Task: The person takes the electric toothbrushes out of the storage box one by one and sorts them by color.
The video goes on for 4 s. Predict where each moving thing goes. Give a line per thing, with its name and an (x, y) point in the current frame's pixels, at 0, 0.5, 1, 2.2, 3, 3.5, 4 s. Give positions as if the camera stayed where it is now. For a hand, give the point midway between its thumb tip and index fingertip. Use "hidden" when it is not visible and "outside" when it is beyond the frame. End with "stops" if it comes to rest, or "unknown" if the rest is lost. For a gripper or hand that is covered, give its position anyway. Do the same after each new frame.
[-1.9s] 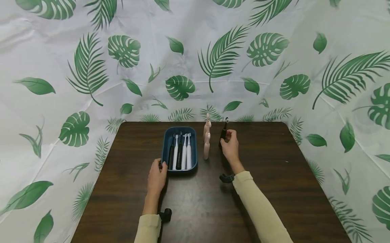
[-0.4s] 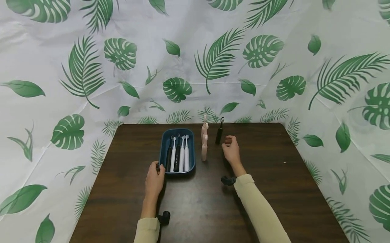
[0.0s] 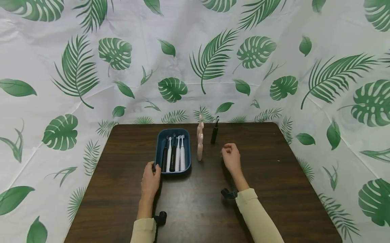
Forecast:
right hand: (225, 148) (200, 157) (176, 155) (174, 155) (173, 154) (171, 154) (171, 151)

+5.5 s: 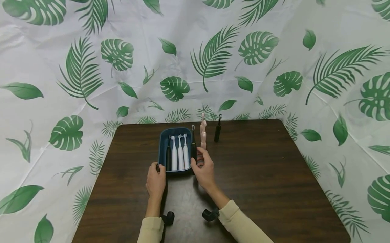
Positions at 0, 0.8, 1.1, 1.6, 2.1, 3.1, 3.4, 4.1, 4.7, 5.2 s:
black electric toothbrush: (194, 148) (215, 145) (217, 141) stops
right hand: (195, 153) (216, 148) (219, 143) (219, 140) (219, 139) (219, 139) (220, 143) (210, 158) (181, 155) (168, 161)

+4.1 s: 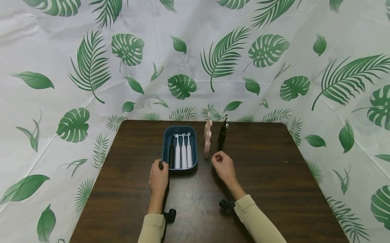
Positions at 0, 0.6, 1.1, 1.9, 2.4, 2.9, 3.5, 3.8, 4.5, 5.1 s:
black electric toothbrush: (172, 153) (172, 153) (171, 148) (170, 148) (169, 149) (170, 147) (172, 146) (171, 145) (177, 146) (191, 150)
right hand: (214, 158) (186, 154) (172, 159) (169, 156) (169, 156) (173, 154) (174, 150) (174, 149) (180, 149) (193, 153)

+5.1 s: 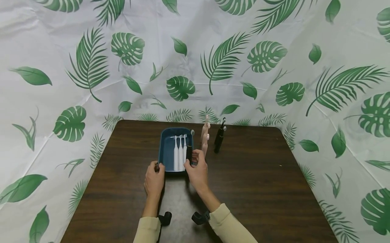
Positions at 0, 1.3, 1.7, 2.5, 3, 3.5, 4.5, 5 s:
black electric toothbrush: (190, 152) (218, 155) stops
right hand: (191, 155) (218, 156) (220, 153) (220, 151) (220, 156) (212, 166) (186, 151) (184, 154)

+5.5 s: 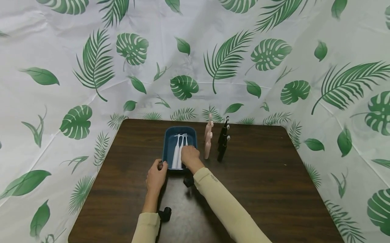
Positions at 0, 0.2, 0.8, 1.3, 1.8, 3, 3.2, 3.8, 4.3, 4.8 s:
white electric toothbrush: (187, 144) (187, 145) (184, 146) (182, 146) (183, 145) (197, 147) (202, 149) (218, 153) (229, 156) (235, 152)
right hand: (187, 152) (187, 153) (185, 155) (186, 152) (186, 151) (196, 151) (201, 153) (216, 157) (228, 160) (234, 156)

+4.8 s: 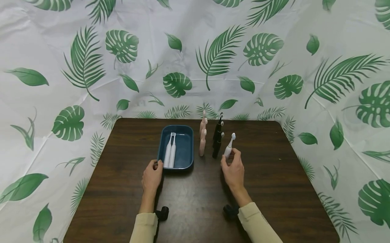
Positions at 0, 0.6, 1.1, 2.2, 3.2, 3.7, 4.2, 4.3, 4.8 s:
white electric toothbrush: (229, 149) (232, 140) (231, 134) stops
right hand: (229, 153) (232, 142) (232, 135) (232, 135) (225, 161) (198, 157) (176, 152) (176, 151) (172, 152)

